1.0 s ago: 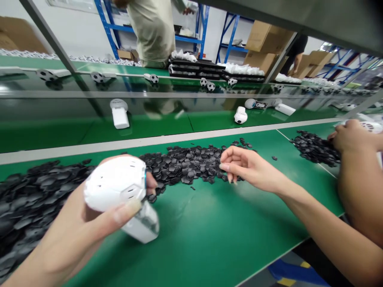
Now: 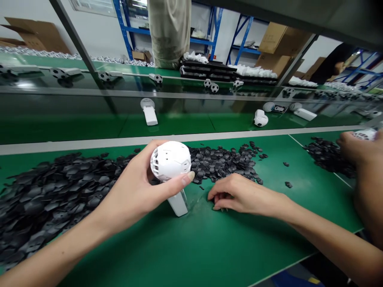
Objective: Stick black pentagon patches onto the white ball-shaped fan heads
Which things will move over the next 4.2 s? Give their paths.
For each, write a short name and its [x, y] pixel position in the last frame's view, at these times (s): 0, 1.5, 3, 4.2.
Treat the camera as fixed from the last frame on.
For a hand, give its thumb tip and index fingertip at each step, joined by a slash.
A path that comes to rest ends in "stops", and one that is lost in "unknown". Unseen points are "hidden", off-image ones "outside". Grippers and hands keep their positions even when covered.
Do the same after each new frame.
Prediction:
white ball-shaped handheld fan: [172, 167] [165, 167] [171, 170] [174, 184]
black pentagon patch: [209, 199] [182, 166] [182, 181] [188, 196]
black pentagon patch: hidden hidden [242, 176] [216, 181]
left hand: [193, 174]/[180, 155] [191, 175]/[173, 146] [200, 171]/[185, 154] [189, 168]/[191, 167]
right hand: [213, 203]/[209, 207] [173, 174]/[188, 170] [244, 174]/[241, 174] [208, 191]/[212, 179]

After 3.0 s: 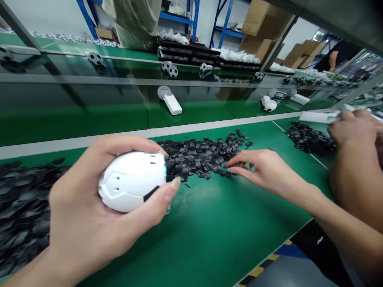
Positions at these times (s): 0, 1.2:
white ball-shaped handheld fan: [134, 182] [134, 205]
black pentagon patch: [151, 194] [157, 220]
black pentagon patch: [229, 168] [193, 194]
left hand: [176, 177]/[156, 156] [152, 181]/[163, 173]
right hand: [231, 166]/[228, 166] [182, 213]/[189, 191]

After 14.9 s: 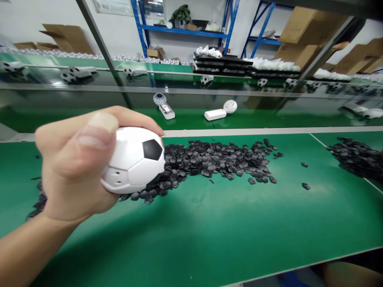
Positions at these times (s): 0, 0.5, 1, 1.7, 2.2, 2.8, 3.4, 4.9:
white ball-shaped handheld fan: [133, 160] [156, 164] [177, 168] [186, 164] [173, 161] [174, 176] [176, 176] [166, 164]
black pentagon patch: hidden hidden [187, 177] [195, 168] [182, 158] hidden hidden hidden
black pentagon patch: [152, 149] [169, 148] [184, 148] [188, 146] [170, 140] [170, 149] [179, 157] hidden
black pentagon patch: [252, 181] [252, 181] [252, 181] [246, 172] [202, 161] [179, 167] hidden [179, 167]

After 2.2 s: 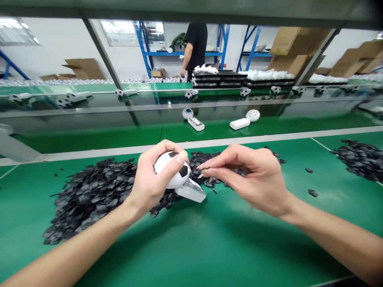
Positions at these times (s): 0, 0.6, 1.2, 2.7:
white ball-shaped handheld fan: [176, 173] [178, 187] [179, 187] [170, 176]
black pentagon patch: [173, 155] [173, 163] [181, 170] hidden
black pentagon patch: [200, 172] [181, 179] hidden [182, 178]
left hand: [186, 151]/[183, 160] [177, 149]/[178, 162] [183, 153]/[182, 169] [183, 156]/[181, 165]
right hand: [203, 170]/[206, 174] [181, 180]/[191, 185] [179, 194]/[193, 190] [217, 176]/[219, 178]

